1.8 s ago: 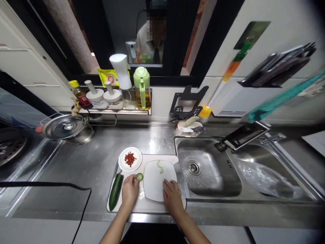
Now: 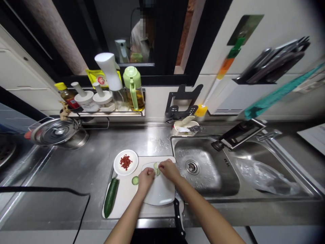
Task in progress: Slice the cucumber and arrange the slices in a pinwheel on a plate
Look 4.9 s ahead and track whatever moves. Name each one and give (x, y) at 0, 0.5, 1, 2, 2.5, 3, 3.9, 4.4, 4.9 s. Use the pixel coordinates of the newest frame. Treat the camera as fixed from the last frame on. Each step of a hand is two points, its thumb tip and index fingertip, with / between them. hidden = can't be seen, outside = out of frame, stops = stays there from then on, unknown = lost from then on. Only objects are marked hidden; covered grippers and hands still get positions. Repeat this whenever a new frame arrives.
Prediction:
thin cucumber slice: (135, 180) (135, 180) (135, 180) (135, 180) (135, 180) (135, 180) (136, 180) (137, 181) (155, 185)
left hand: (154, 172)/(154, 172) (152, 170)/(153, 168) (152, 171)/(152, 168) (152, 171)/(154, 171) (134, 179)/(133, 175) (134, 182)/(134, 177) (134, 180)/(134, 179) (139, 181)/(138, 181) (155, 183)/(153, 185)
right hand: (161, 168)/(159, 170) (160, 165)/(159, 167) (159, 165)/(159, 167) (161, 167)/(159, 168) (166, 185)/(162, 185) (163, 191)/(160, 192) (163, 191)/(159, 193) (161, 190)/(157, 190) (157, 184)/(156, 186)

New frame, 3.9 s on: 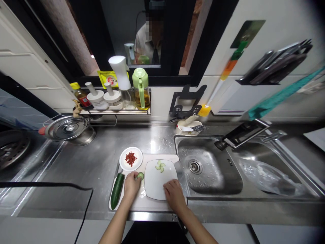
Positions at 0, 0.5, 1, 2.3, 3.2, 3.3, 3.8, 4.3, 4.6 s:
thin cucumber slice: (141, 176) (142, 176) (160, 181) (172, 174) (172, 178) stops
left hand: (139, 176)/(139, 175) (144, 176)/(142, 177) (159, 178)/(158, 180) (167, 178)/(168, 179) (168, 181)/(170, 178) (168, 182)/(171, 179) (168, 183)/(170, 179) (164, 181)/(167, 177) (144, 178)/(146, 173)
right hand: (166, 187)/(163, 189) (165, 185)/(161, 186) (162, 180)/(160, 182) (174, 173)/(174, 175) (178, 187)/(173, 178) (178, 189)/(173, 178) (180, 189)/(174, 176) (177, 186)/(173, 176) (175, 186)/(172, 183)

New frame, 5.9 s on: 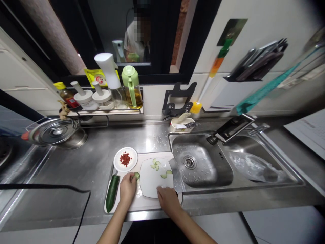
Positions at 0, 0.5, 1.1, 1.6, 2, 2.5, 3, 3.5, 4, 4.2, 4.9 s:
thin cucumber slice: (137, 176) (152, 184) (160, 189) (167, 184) (167, 176) stops
left hand: (135, 176)/(135, 175) (150, 184)/(149, 184) (162, 183)/(162, 187) (165, 181)/(163, 178) (164, 173)/(165, 173) (164, 170)/(165, 171) (165, 169)/(165, 170) (164, 169)/(165, 170) (164, 169)/(165, 171) (164, 169)/(165, 171) (139, 174)/(140, 173)
right hand: (160, 192)/(158, 192) (157, 187)/(153, 181) (165, 191)/(161, 191) (171, 186)/(170, 185) (172, 180)/(170, 181) (171, 178)/(169, 179) (170, 177)/(168, 178) (170, 177)/(168, 178) (171, 182)/(169, 182) (171, 181)/(169, 182) (168, 190)/(166, 192)

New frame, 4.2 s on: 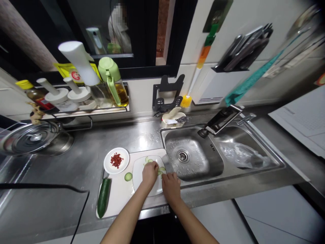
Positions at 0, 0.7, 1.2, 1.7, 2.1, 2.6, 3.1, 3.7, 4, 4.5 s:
thin cucumber slice: (128, 176) (128, 176) (128, 176) (129, 176) (130, 176) (143, 181) (147, 185) (150, 185) stops
left hand: (157, 167)/(158, 168) (130, 174)/(132, 173) (126, 179)/(126, 174) (126, 178)/(127, 177) (129, 180)/(129, 182) (140, 180)/(140, 180) (146, 177)/(147, 180) (149, 184)/(147, 181) stops
right hand: (164, 178)/(162, 178) (161, 187)/(159, 189) (158, 192)/(156, 194) (158, 192)/(156, 195) (152, 186)/(148, 186) (147, 181)/(145, 183) (152, 186)/(150, 188) (155, 185)/(153, 186) (153, 185)/(153, 186) (154, 189)/(152, 189)

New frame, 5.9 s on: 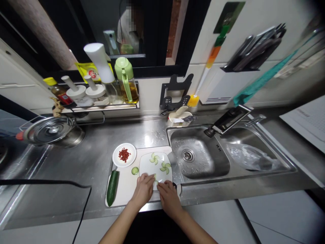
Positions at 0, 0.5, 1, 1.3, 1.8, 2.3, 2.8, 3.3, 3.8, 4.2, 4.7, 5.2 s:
thin cucumber slice: (135, 170) (135, 170) (135, 170) (135, 170) (135, 171) (136, 171) (152, 174) (151, 176) (153, 176) (153, 178) stops
left hand: (151, 185)/(157, 178) (150, 186)/(157, 179) (139, 176)/(143, 170) (132, 174)/(133, 168) (134, 172)/(134, 168) (134, 170)/(135, 170) (151, 174)/(150, 173) (149, 168)/(153, 176) (152, 174)/(149, 172) (150, 179)/(150, 178) (150, 182)/(152, 182) (150, 182)/(153, 183)
right hand: (162, 193)/(156, 186) (162, 195)/(155, 187) (165, 191)/(158, 183) (166, 188)/(161, 183) (167, 190)/(161, 185) (166, 190)/(161, 186) (155, 174)/(152, 170) (155, 174)/(153, 175) (158, 173)/(155, 174) (159, 175)/(157, 176) stops

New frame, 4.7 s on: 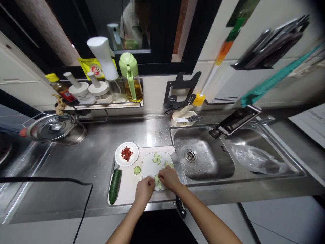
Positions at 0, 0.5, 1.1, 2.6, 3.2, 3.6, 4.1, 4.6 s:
thin cucumber slice: (137, 169) (137, 169) (137, 169) (137, 169) (137, 169) (138, 170) (150, 172) (150, 175)
left hand: (153, 183)/(155, 183) (153, 183)/(156, 184) (154, 183)/(156, 184) (136, 171)/(135, 171) (134, 170)/(135, 167) (133, 170)/(135, 170) (147, 174)/(148, 174) (147, 170)/(151, 174)
right hand: (161, 176)/(160, 179) (160, 176)/(160, 178) (161, 177)/(160, 179) (166, 189)/(163, 190) (164, 186)/(160, 186) (163, 185)/(160, 186) (153, 174)/(150, 171) (154, 173)/(151, 175)

